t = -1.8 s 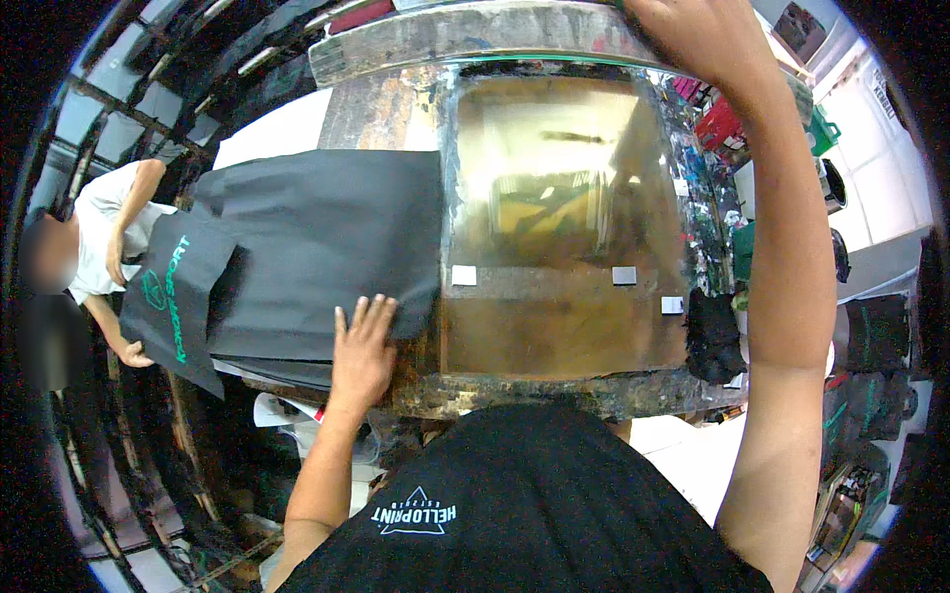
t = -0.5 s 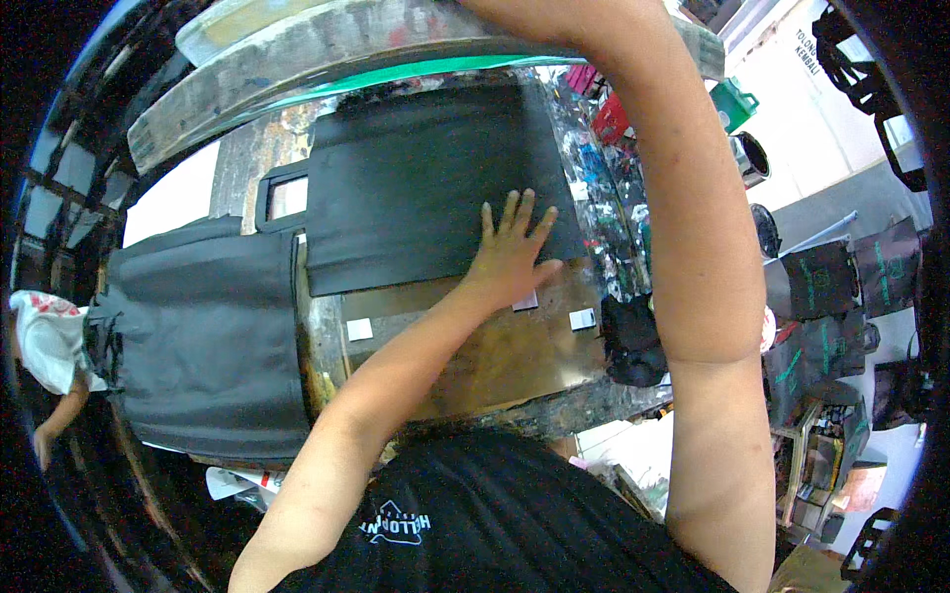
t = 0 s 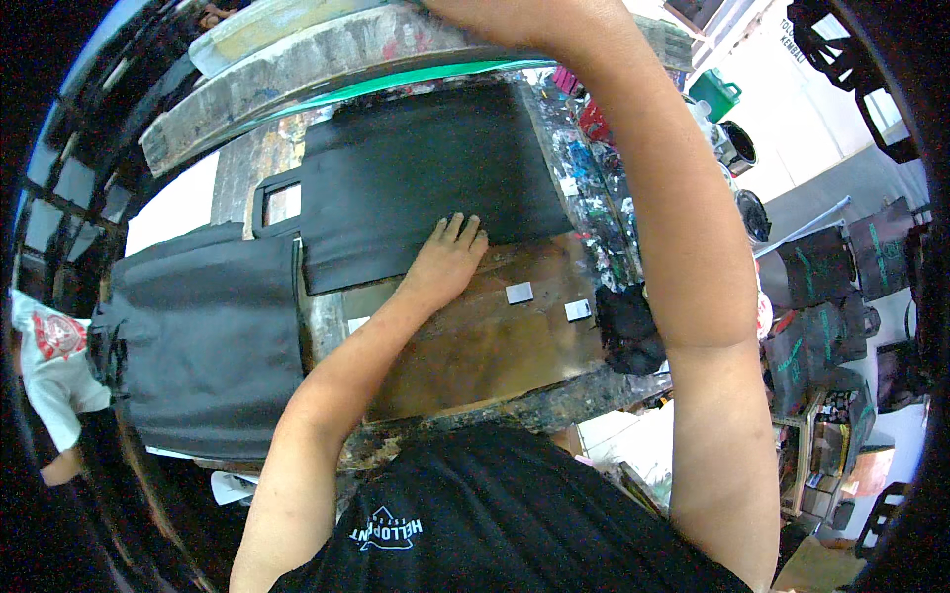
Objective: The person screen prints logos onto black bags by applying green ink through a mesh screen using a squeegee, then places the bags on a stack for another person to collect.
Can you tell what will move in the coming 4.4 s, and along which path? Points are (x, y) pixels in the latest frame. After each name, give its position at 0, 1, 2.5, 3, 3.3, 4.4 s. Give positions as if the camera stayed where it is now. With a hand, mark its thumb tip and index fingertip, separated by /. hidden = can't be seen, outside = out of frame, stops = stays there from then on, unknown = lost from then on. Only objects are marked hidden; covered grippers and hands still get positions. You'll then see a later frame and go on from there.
wooden mesh printing screen with green ink: (408, 56) (419, 56) (409, 173) (432, 197) stops
wooden squeegee: (327, 12) (338, 14) (417, 199) (438, 273) (421, 188) (400, 92)
black tote bag: (423, 181) (435, 197) (304, 206) stops
left hand: (475, 255)/(480, 232) (511, 318)/(492, 265) (358, 316)/(311, 279) (388, 355)/(330, 325) (390, 364)/(331, 333) (394, 101)/(359, 97)
right hand: outside outside/(462, 10) (477, 208)/(481, 159) (488, 285)/(483, 242) (466, 198)/(459, 158) (433, 100)/(425, 74)

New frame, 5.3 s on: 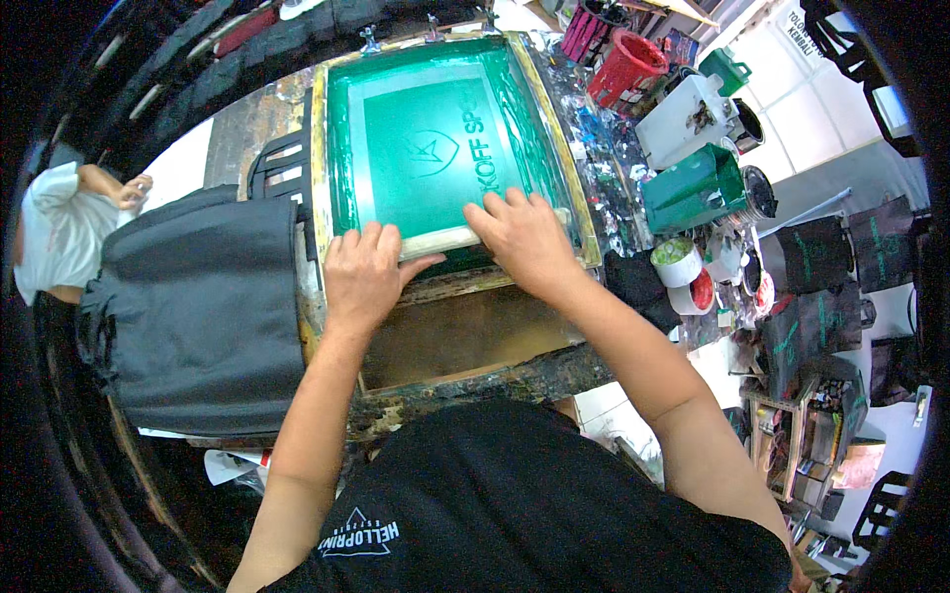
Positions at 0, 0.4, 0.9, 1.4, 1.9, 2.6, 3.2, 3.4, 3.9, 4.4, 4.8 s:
wooden mesh printing screen with green ink: (442, 156) (442, 156) (441, 157) (431, 124) (422, 26) (427, 12) (424, 4) (415, 5) (415, 9) (417, 9) outside
wooden squeegee: (445, 242) (461, 264) (450, 266) (419, 87) outside outside outside outside outside outside outside
black tote bag: (301, 166) (301, 166) (301, 166) (301, 166) (301, 166) (442, 130) (348, 224) (289, 288) (207, 324) (130, 239) (130, 239)
black tote bag: hidden hidden hidden hidden hidden (404, 112) (404, 112) (404, 112) (404, 112) (432, 141) (367, 155)
left hand: (431, 258)/(386, 250) (401, 310)/(337, 264) (375, 326)/(321, 288) (301, 201)/(229, 177) (368, 279)/(354, 236) (340, 192)/(348, 168) (190, 304)/(192, 300) (152, 347)/(147, 333) (105, 387)/(100, 357) (506, 261)/(482, 194) unknown
right hand: (490, 239)/(478, 211) (490, 281)/(482, 247) (491, 287)/(477, 255) (439, 103)/(491, 53) outside outside outside outside outside outside outside

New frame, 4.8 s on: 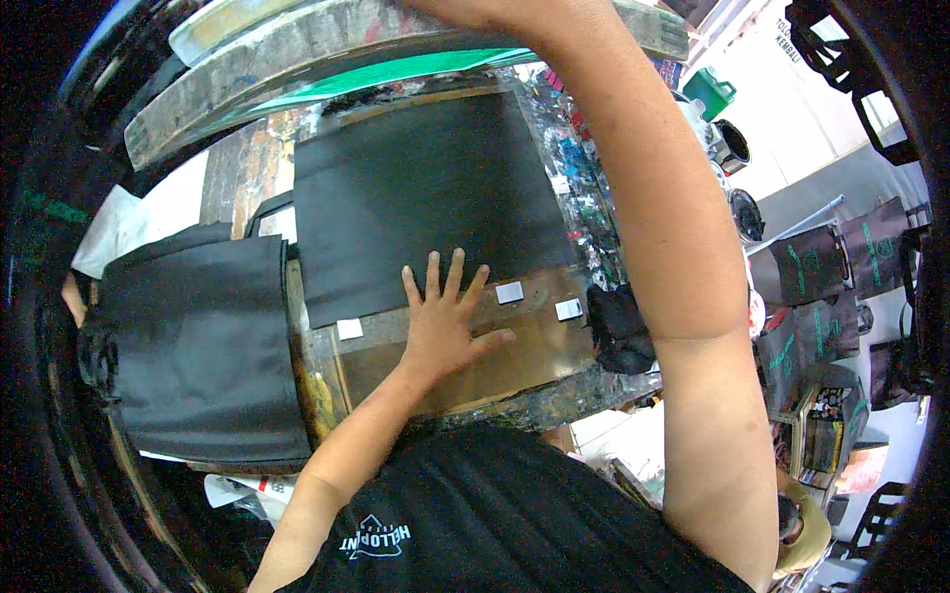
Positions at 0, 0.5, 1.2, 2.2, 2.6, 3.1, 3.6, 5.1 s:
wooden mesh printing screen with green ink: (401, 47) (390, 82) (418, 195) (420, 201) (420, 200) (420, 200) (420, 200) (399, 76)
wooden squeegee: (304, 4) (351, 28) (424, 276) (380, 83) (383, 90) (399, 162) (425, 293) (313, 35)
black tote bag: (351, 200) (285, 221) (285, 221) (285, 221) (285, 221) (285, 221) (285, 221) (429, 201)
right hand: outside (342, 15)/(441, 3) (474, 289)/(465, 249) (412, 95)/(400, 62) (416, 103)/(405, 75) (437, 167)/(427, 141) (480, 287)/(463, 268) outside

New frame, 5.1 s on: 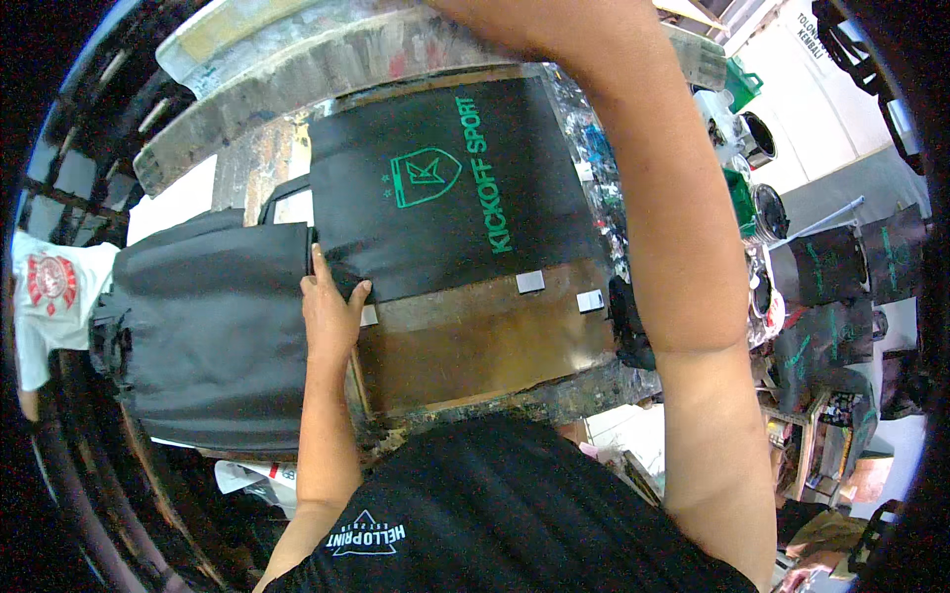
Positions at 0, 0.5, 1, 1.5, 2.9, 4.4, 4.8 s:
wooden mesh printing screen with green ink: (416, 56) (417, 65) (398, 71) (358, 57) (377, 55) (409, 41) (423, 36)
wooden squeegee: (319, 12) outside outside outside outside outside outside
black tote bag: (448, 185) (386, 208) (205, 296) (164, 297) (164, 297) hidden hidden
black tote bag: (211, 334) (211, 334) (211, 334) (211, 334) (151, 355) (440, 180) (452, 186)
left hand: (358, 286)/(313, 248) (207, 229)/(209, 206) (108, 381)/(102, 365) (347, 386)/(327, 376) (196, 281)/(194, 294) (495, 257)/(493, 215) (501, 266)/(499, 222)

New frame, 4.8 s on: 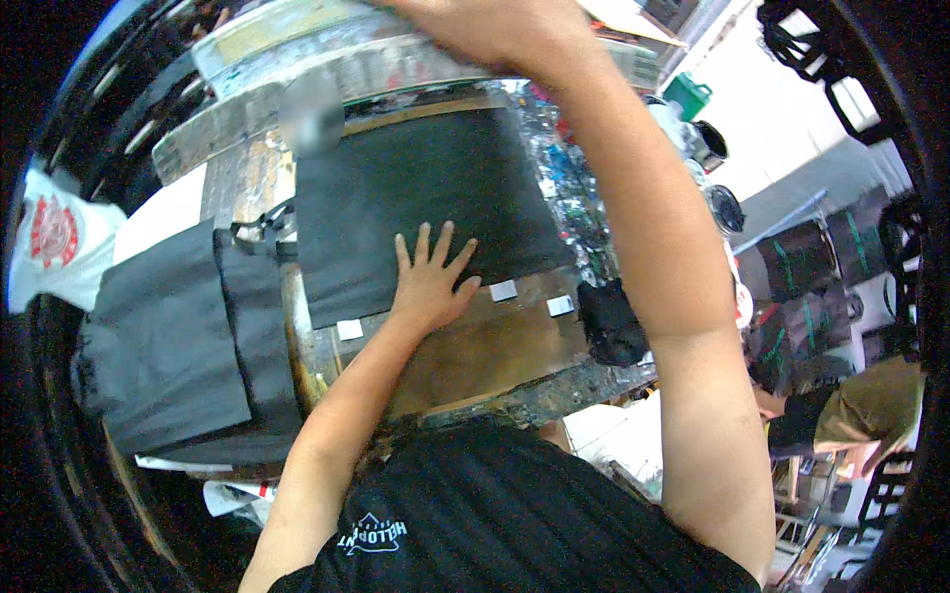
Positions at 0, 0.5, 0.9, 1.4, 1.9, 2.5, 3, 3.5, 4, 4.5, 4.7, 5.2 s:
wooden mesh printing screen with green ink: (401, 71) (415, 180) (425, 192) (417, 199) (411, 210) (409, 204) (411, 200) (411, 200) (411, 200) (411, 200) (411, 200) (417, 190)
wooden squeegee: (349, 18) (376, 149) (415, 248) (426, 283) (392, 166) (372, 95) (374, 105) (388, 113) (409, 212) (428, 286) (433, 306) (429, 287)
black tote bag: (423, 211) (288, 237) stops
left hand: (473, 280)/(468, 240) (252, 251)/(236, 223) (347, 338)/(301, 314) (378, 359)/(311, 327) (384, 371)/(314, 334) (379, 365)/(314, 328) (373, 127)/(330, 97) (373, 125)/(334, 127) (395, 230)/(349, 232) (413, 315)/(369, 305) (395, 356)/(340, 319) (352, 346)/(312, 323)
right hand: outside/(441, 2) (380, 141)/(413, 90) (431, 262)/(425, 231) (465, 298)/(454, 251) (424, 177)/(412, 141) (396, 109)/(385, 74) (408, 105)/(404, 90) (420, 124)/(428, 105) (468, 212)/(467, 195) (493, 290)/(485, 261) (485, 306)/(477, 274) (466, 297)/(463, 262)

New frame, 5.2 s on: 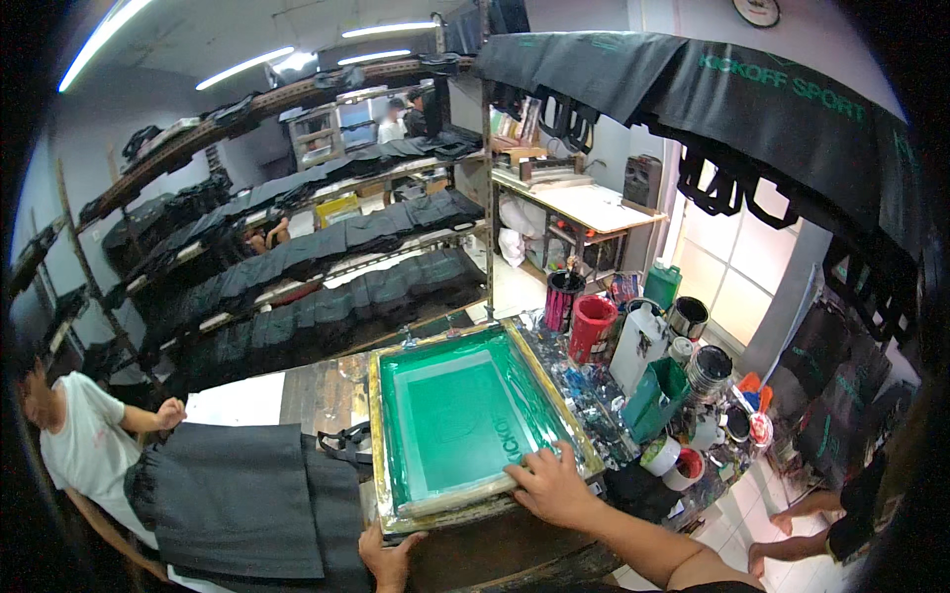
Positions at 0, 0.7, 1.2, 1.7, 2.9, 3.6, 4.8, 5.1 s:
wooden mesh printing screen with green ink: (468, 420) (454, 352) (445, 343) (440, 343) (438, 325) (435, 330) (453, 396) (460, 422)
wooden squeegee: (482, 489) (427, 318) (419, 309) (411, 310) (410, 293) (409, 298) (431, 363) (465, 454)
black tote bag: (364, 448) (467, 435) (423, 427) (283, 476) hidden hidden hidden hidden
black tote bag: (235, 501) (235, 501) (235, 501) (235, 501) (226, 499) (450, 438) (461, 461) (461, 461)
left hand: (418, 536)/(383, 516) (404, 508)/(362, 478) (292, 413)/(294, 402) (163, 486)/(161, 476) (296, 513)/(287, 515) (521, 453)/(502, 442) (380, 447)/(339, 417) (429, 529)/(378, 500)
right hand: (512, 494)/(507, 469) (434, 315)/(469, 295) (431, 298)/(468, 285) (427, 298)/(465, 286) (435, 276)/(472, 268) (433, 280)/(461, 256) (459, 360)/(488, 327) (512, 455)/(507, 421)

